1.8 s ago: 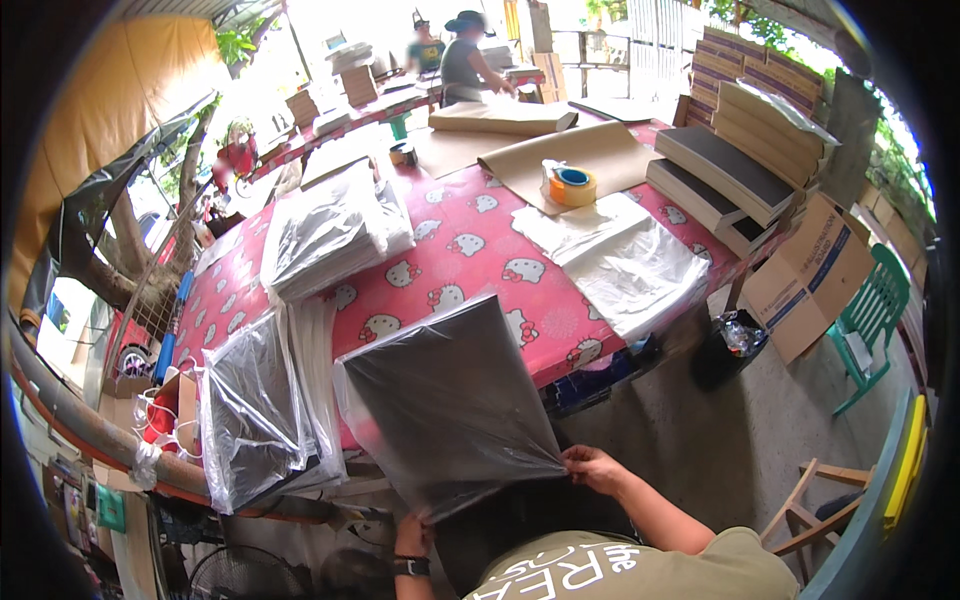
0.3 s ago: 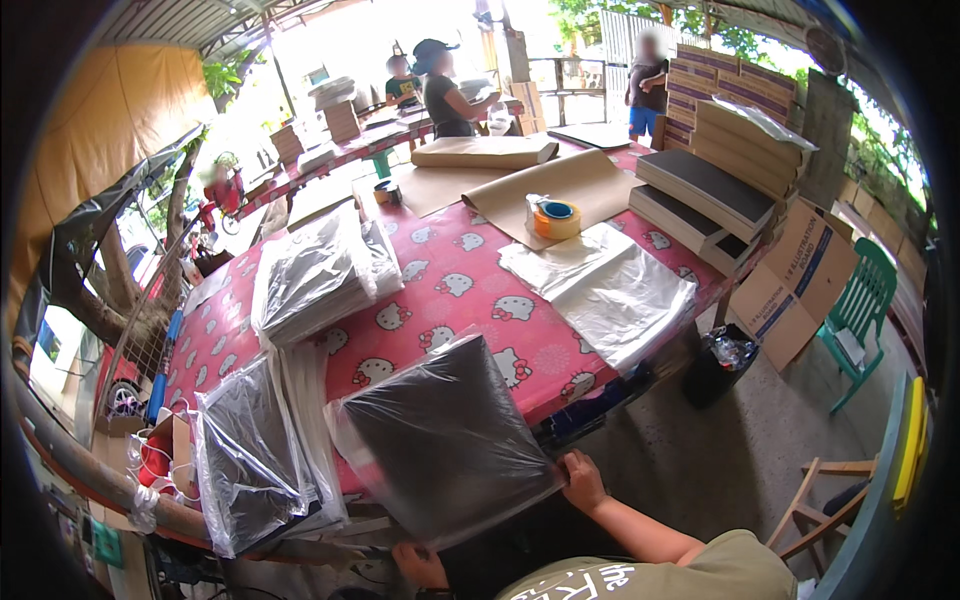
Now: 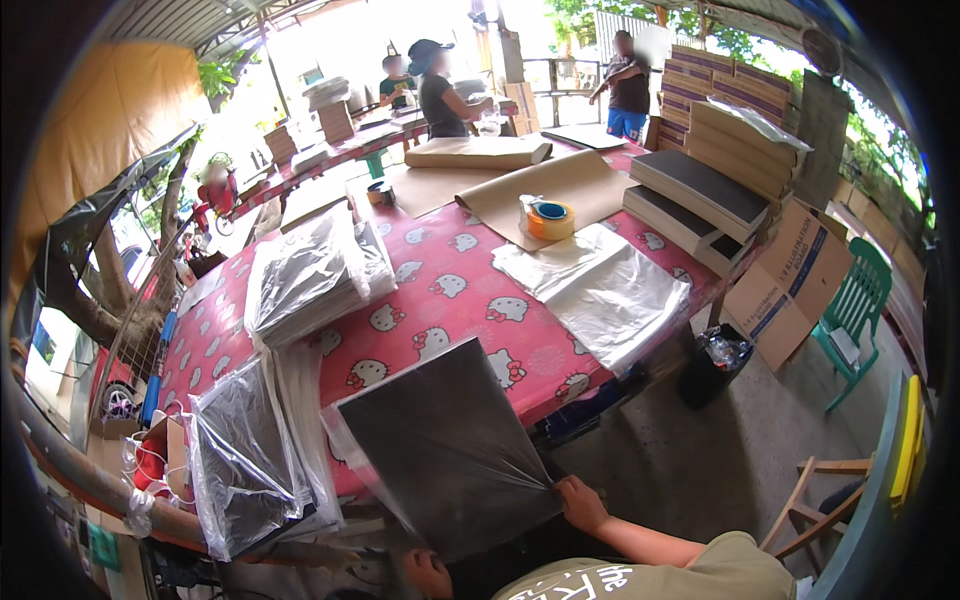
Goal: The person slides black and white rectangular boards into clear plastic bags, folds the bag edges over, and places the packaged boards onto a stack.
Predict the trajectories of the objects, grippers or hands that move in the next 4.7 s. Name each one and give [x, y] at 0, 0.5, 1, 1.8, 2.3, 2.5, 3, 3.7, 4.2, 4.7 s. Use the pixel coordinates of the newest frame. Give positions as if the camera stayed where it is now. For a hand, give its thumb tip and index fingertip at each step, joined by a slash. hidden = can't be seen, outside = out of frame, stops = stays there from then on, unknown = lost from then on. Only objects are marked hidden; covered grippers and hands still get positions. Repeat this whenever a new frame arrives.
black and white board: [446, 447] [446, 449] [449, 448] [442, 451] [443, 453] [446, 452] [211, 403] [255, 444] [256, 452] [256, 452]
clear plastic bag: [444, 446] [445, 447] [447, 446] [438, 451] [438, 455] [442, 455] [217, 407] [255, 447] stops
left hand: [436, 560]/[431, 554] [447, 568]/[441, 560] [445, 565]/[440, 557] [432, 551]/[427, 551] [447, 567]/[435, 559] [455, 564]/[445, 562] [271, 548]/[260, 545] [303, 467]/[289, 459] [356, 531]/[343, 518] [443, 521]/[428, 513]
right hand: [565, 496]/[559, 487] [567, 508]/[561, 498] [566, 512]/[564, 500] [557, 503]/[559, 486] [553, 515]/[558, 481] [553, 517]/[560, 474] [559, 510]/[557, 486] [554, 510]/[555, 488] [564, 473]/[564, 463] [600, 352]/[604, 345]

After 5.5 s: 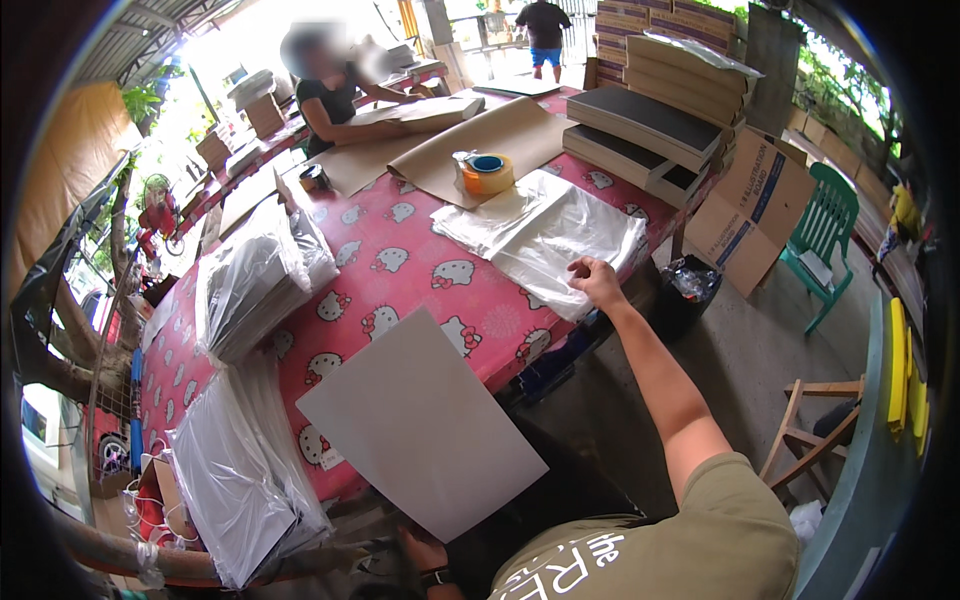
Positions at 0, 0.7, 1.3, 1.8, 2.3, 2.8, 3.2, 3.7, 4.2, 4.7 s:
clear plastic bag: [552, 240] [547, 274] [557, 473] [548, 460] [541, 442] [505, 488] [573, 440] [589, 441] [471, 522] [472, 502]
left hand: [400, 524]/[412, 510] [382, 533]/[362, 524] [478, 491]/[474, 484] [455, 489]/[457, 491] [449, 494]/[456, 489] [445, 517]/[440, 510] [502, 515]/[480, 489] [511, 511]/[482, 481] [386, 518]/[403, 514] [377, 559]/[376, 529]
right hand: [571, 278]/[573, 270] [533, 383]/[527, 386] [472, 486]/[473, 470] [475, 467]/[476, 460] [469, 483]/[472, 477] [516, 408]/[511, 428] [448, 500]/[454, 497] [456, 498]/[460, 488] [563, 540]/[554, 537] [548, 467]/[521, 474]

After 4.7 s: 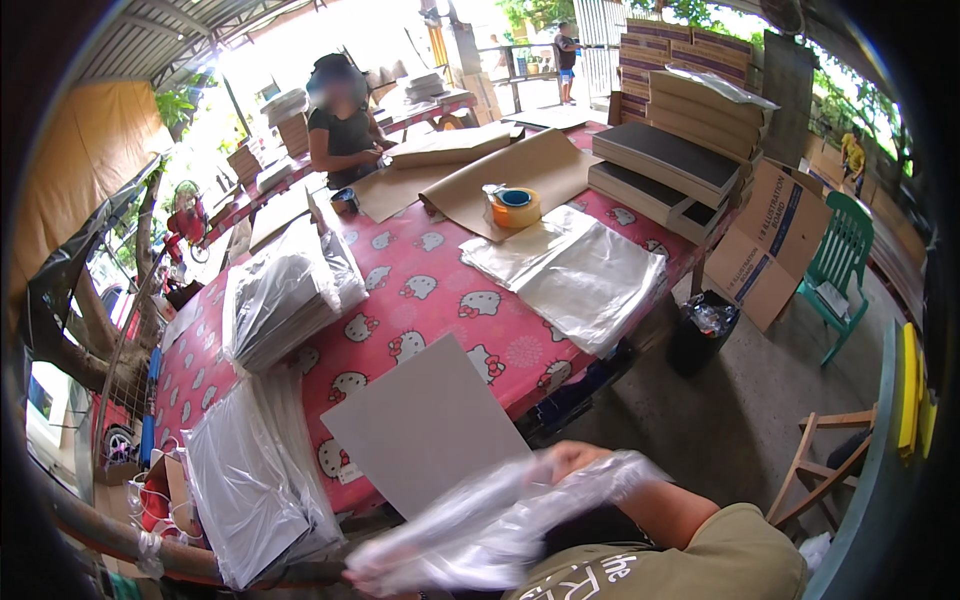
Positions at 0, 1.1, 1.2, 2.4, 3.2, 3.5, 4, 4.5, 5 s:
black and white board: [427, 427] [450, 457] [452, 458] [465, 480] [438, 462] [442, 453] [438, 456] [440, 467] [405, 452]
clear plastic bag: [487, 522] [397, 393] [399, 394] [414, 447] [430, 453] [439, 449] [438, 453] [441, 466] [413, 446]
left hand: [388, 572]/[390, 544] [332, 438]/[321, 409] [333, 439]/[322, 410] [322, 493]/[317, 483] [407, 550]/[411, 552] [439, 559]/[443, 560] [454, 560]/[443, 560] [474, 575]/[469, 577] [364, 564]/[364, 563]
right hand: [562, 490]/[536, 496] [462, 354]/[448, 323] [463, 354]/[448, 323] [492, 399]/[490, 385] [553, 460]/[546, 458] [567, 491]/[562, 487] [569, 505]/[567, 496] [571, 502]/[570, 490] [553, 515]/[548, 511]

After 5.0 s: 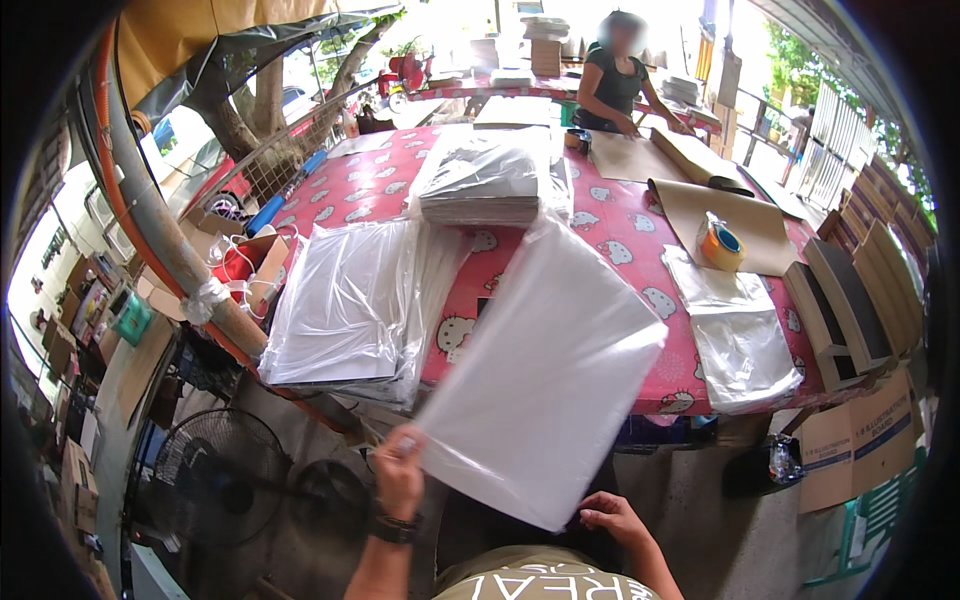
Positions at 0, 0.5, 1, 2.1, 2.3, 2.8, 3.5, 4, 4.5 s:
black and white board: [537, 372] [367, 262] [358, 295] [351, 304] stops
clear plastic bag: [537, 372] [367, 262] [358, 296] [351, 304] stops
clear plastic bag: hidden hidden hidden [619, 427] [523, 474] [512, 478] [597, 467] [605, 467] [607, 475]
left hand: [420, 438]/[420, 437] [333, 319]/[332, 317] [395, 353]/[385, 355] [543, 476]/[525, 421] [519, 476]/[513, 442] [485, 455]/[497, 460] [518, 461]/[536, 452] [532, 458]/[533, 459] [523, 445]/[531, 451]
right hand: [586, 512]/[582, 506] [589, 499]/[587, 493] [591, 494]/[590, 488] [544, 461]/[540, 460] [493, 450]/[504, 452] [498, 445]/[503, 451] [555, 453]/[554, 456] stops

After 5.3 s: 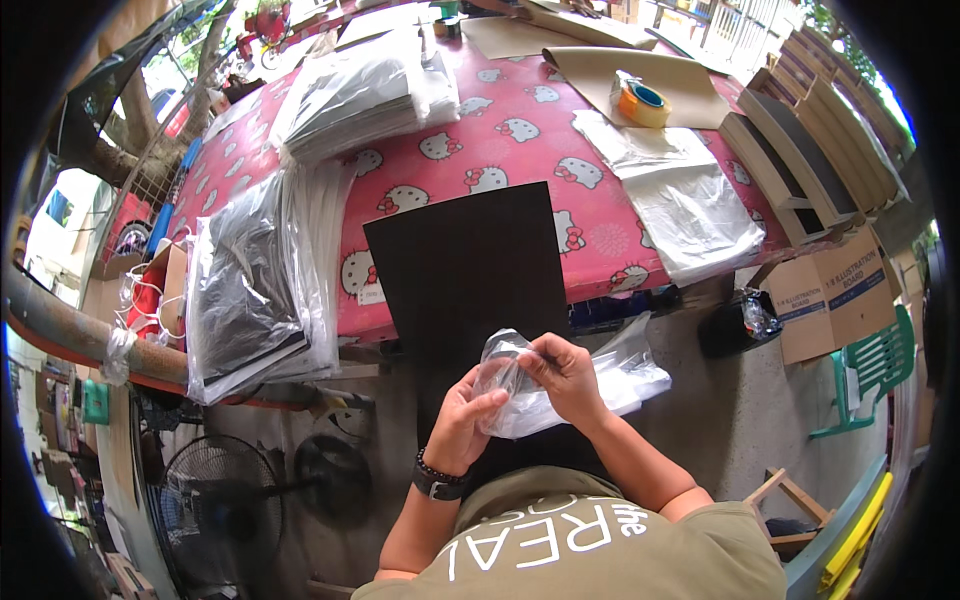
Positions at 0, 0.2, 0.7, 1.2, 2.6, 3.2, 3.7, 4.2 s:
black and white board: [473, 288] [473, 288] [473, 288] [473, 288] [473, 288] [473, 288] [476, 311] [482, 340]
clear plastic bag: [570, 385] [575, 390] [572, 380] [544, 381] [477, 413] [462, 388] [464, 239] [463, 282]
left hand: [503, 389]/[508, 362] [495, 378]/[507, 369] [502, 381]/[505, 376] [447, 376]/[482, 375] [314, 385]/[344, 346] [323, 393]/[343, 364] [370, 260]/[355, 222] [354, 303]/[351, 268]
right hand: [521, 356]/[524, 364] [520, 358]/[525, 363] [522, 367]/[529, 379] [541, 352]/[534, 365] [591, 468]/[572, 474] [585, 391]/[543, 384] [556, 205]/[550, 182] [587, 254]/[580, 204]

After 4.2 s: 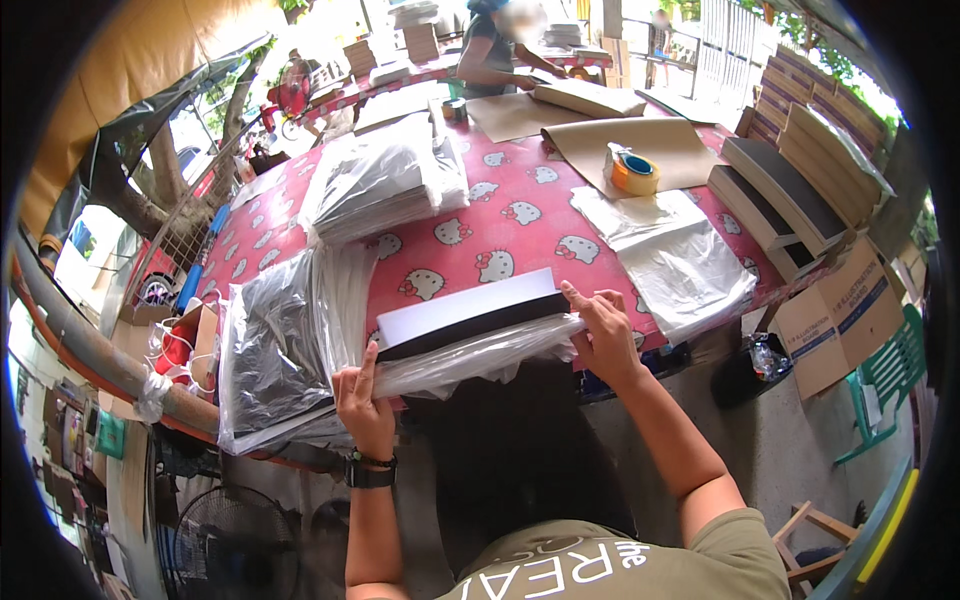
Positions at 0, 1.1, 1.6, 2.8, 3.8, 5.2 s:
black and white board: [492, 408] [496, 389] [507, 376] [504, 387] [272, 359] [267, 353]
clear plastic bag: [473, 357] [485, 360] [505, 369] [502, 388] [272, 361] [266, 358]
left hand: [378, 375]/[376, 344] [395, 416]/[405, 417] [445, 485]/[455, 487] [479, 477]/[468, 469] [344, 394]/[324, 381] [261, 412]/[255, 404]
right hand: [580, 326]/[569, 284] [595, 369]/[589, 363] [594, 462]/[593, 458] [587, 477]/[591, 462] [587, 459]/[581, 454] [331, 407]/[334, 397]

